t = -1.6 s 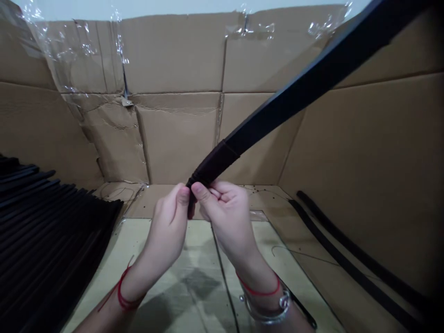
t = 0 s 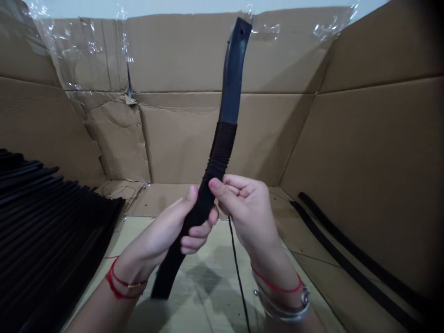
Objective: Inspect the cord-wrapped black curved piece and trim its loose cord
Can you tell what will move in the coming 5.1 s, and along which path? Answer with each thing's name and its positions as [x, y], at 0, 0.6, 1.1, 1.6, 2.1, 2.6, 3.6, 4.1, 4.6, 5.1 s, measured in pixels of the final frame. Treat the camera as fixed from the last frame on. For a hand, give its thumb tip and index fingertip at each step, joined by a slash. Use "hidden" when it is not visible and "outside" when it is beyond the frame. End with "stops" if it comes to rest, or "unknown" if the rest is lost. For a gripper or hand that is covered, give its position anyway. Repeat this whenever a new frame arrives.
black curved piece with cord wrapping: [217, 165] [223, 163] [220, 168] [237, 166] [220, 168] [231, 163] [225, 163] [231, 165] [218, 168] [220, 162]
dark cord: [238, 273] [237, 274] [239, 274] [256, 287] [235, 271] [239, 269] [227, 275] [238, 281] [232, 276] [236, 274]
left hand: [202, 184]/[215, 219] [204, 183]/[208, 210] [200, 188]/[215, 230] [224, 202]/[222, 233] [201, 193]/[208, 233] [205, 186]/[212, 215] [204, 188]/[202, 214] [211, 196]/[200, 207] [206, 190]/[213, 229] [204, 186]/[207, 218]
right hand: [202, 176]/[206, 195] [204, 174]/[211, 198] [199, 187]/[204, 205] [231, 166]/[246, 190] [223, 181]/[202, 183] [216, 172]/[210, 179] [209, 176]/[207, 185] [215, 174]/[210, 172] [212, 177]/[198, 185] [206, 177]/[198, 182]

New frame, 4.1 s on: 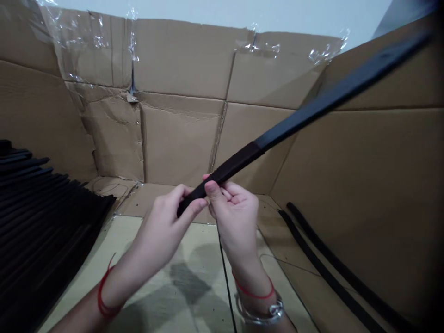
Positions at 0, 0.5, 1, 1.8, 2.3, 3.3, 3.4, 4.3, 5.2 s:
black curved piece with cord wrapping: [228, 170] [215, 172] [217, 166] [213, 165] [217, 161] [217, 165] [217, 168] [214, 166] [203, 164]
dark cord: [227, 282] [222, 277] [225, 275] [219, 273] [226, 274] [220, 279] [224, 276] [216, 277] [218, 279]
left hand: [207, 198]/[194, 208] [202, 192]/[205, 231] [200, 188]/[200, 220] [204, 193]/[200, 206] [194, 183]/[203, 213] [197, 182]/[195, 205] [201, 187]/[204, 217] [197, 185]/[203, 214] [190, 182]/[196, 213]
right hand: [212, 178]/[207, 175] [210, 180]/[194, 187] [204, 179]/[194, 184] [209, 174]/[210, 189] [207, 176]/[206, 180] [203, 174]/[202, 185] [201, 176]/[194, 180] [202, 178]/[203, 194] [191, 185]/[186, 191]

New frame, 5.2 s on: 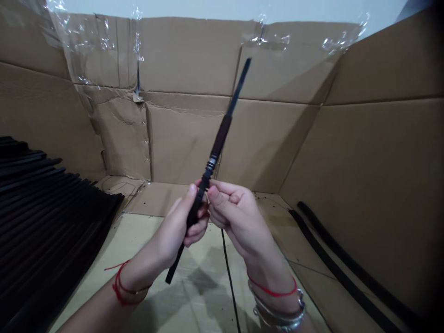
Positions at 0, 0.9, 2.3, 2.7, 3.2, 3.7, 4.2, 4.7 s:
black curved piece with cord wrapping: [212, 162] [228, 156] [245, 160] [253, 156] [243, 162] [251, 154] [237, 155] [240, 150]
dark cord: [230, 279] [239, 278] [249, 276] [240, 271] [241, 273] [240, 276] [238, 279] [228, 275]
left hand: [199, 180]/[204, 212] [213, 190]/[215, 217] [215, 193]/[216, 221] [220, 196]/[208, 208] [213, 190]/[211, 219] [206, 185]/[210, 225] [209, 190]/[207, 219] [206, 184]/[201, 204]
right hand: [200, 183]/[195, 190] [209, 179]/[210, 194] [234, 170]/[239, 192] [238, 168]/[229, 173] [229, 169]/[222, 176] [222, 173]/[214, 179] [225, 174]/[210, 179] [214, 177]/[206, 177]

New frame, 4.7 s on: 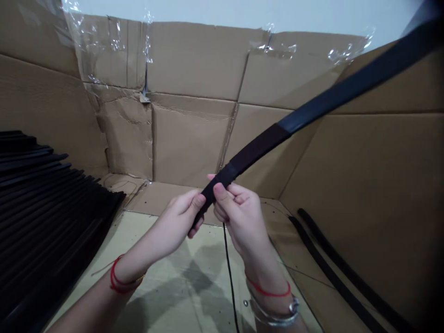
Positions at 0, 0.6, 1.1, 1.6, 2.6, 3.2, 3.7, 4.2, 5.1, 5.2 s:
black curved piece with cord wrapping: [246, 156] [229, 159] [251, 162] [238, 159] [251, 173] [250, 169] [241, 177] [246, 160] [245, 174] [259, 168]
dark cord: [230, 277] [235, 280] [242, 280] [241, 281] [246, 276] [247, 277] [239, 278] [237, 277] [239, 278] [248, 277]
left hand: [212, 187]/[205, 206] [213, 191]/[207, 212] [214, 191]/[210, 209] [211, 188]/[217, 222] [222, 198]/[224, 228] [223, 200]/[227, 232] [225, 203]/[217, 230] [226, 203]/[213, 216] [215, 193]/[220, 226] [216, 193]/[218, 218]
right hand: [220, 181]/[211, 180] [219, 181]/[213, 187] [215, 183]/[217, 193] [212, 184]/[215, 195] [237, 179]/[236, 195] [229, 180]/[227, 190] [224, 184]/[218, 194] [226, 185]/[218, 183] [222, 185]/[210, 187] [221, 184]/[217, 189]

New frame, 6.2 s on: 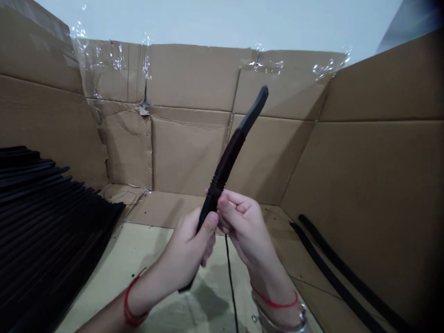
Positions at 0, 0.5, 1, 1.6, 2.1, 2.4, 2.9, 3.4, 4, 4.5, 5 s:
black curved piece with cord wrapping: [219, 178] [237, 165] [249, 172] [228, 179] [251, 180] [245, 174] [232, 173] [253, 170] [232, 179] [213, 181] [232, 170]
dark cord: [231, 282] [238, 287] [239, 282] [243, 280] [237, 286] [240, 286] [230, 284] [235, 283] [239, 281] [228, 286] [237, 286]
left hand: [221, 210]/[216, 225] [211, 198]/[213, 225] [218, 213]/[208, 226] [204, 199]/[212, 234] [206, 201]/[220, 254] [208, 201]/[212, 244] [211, 203]/[206, 227] [207, 202]/[212, 237] [207, 201]/[214, 248] [208, 199]/[203, 227] [202, 192]/[214, 235]
right hand: [219, 193]/[213, 203] [209, 199]/[207, 196] [239, 186]/[220, 184] [226, 190]/[214, 194] [223, 204]/[202, 206] [222, 198]/[206, 201] [224, 193]/[213, 191] [216, 205]/[211, 197] [212, 203]/[214, 219] [207, 204]/[202, 212] [208, 206]/[209, 219]

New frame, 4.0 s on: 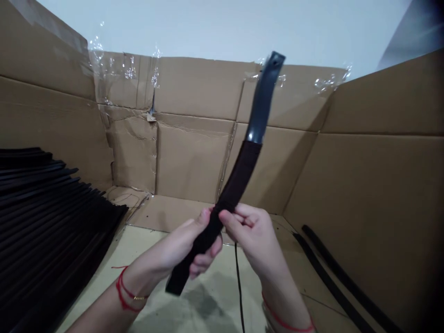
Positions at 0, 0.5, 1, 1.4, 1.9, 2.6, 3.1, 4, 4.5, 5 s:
black curved piece with cord wrapping: [234, 187] [216, 188] [235, 178] [256, 182] [249, 187] [230, 189] [243, 186] [232, 192] [258, 174] [229, 184]
dark cord: [239, 287] [229, 291] [238, 291] [236, 292] [236, 292] [243, 292] [239, 290] [238, 291] stops
left hand: [210, 207]/[216, 254] [211, 205]/[206, 232] [205, 198]/[215, 241] [216, 211]/[221, 250] [215, 213]/[226, 262] [221, 219]/[220, 242] [210, 205]/[219, 251] [219, 214]/[220, 237] [216, 210]/[212, 227] [209, 206]/[220, 248]
right hand: [214, 209]/[216, 224] [210, 210]/[204, 217] [211, 211]/[212, 224] [236, 212]/[224, 201] [228, 216]/[212, 212] [224, 202]/[212, 206] [218, 211]/[205, 209] [223, 206]/[208, 210] [218, 204]/[212, 203] [211, 209]/[204, 220]

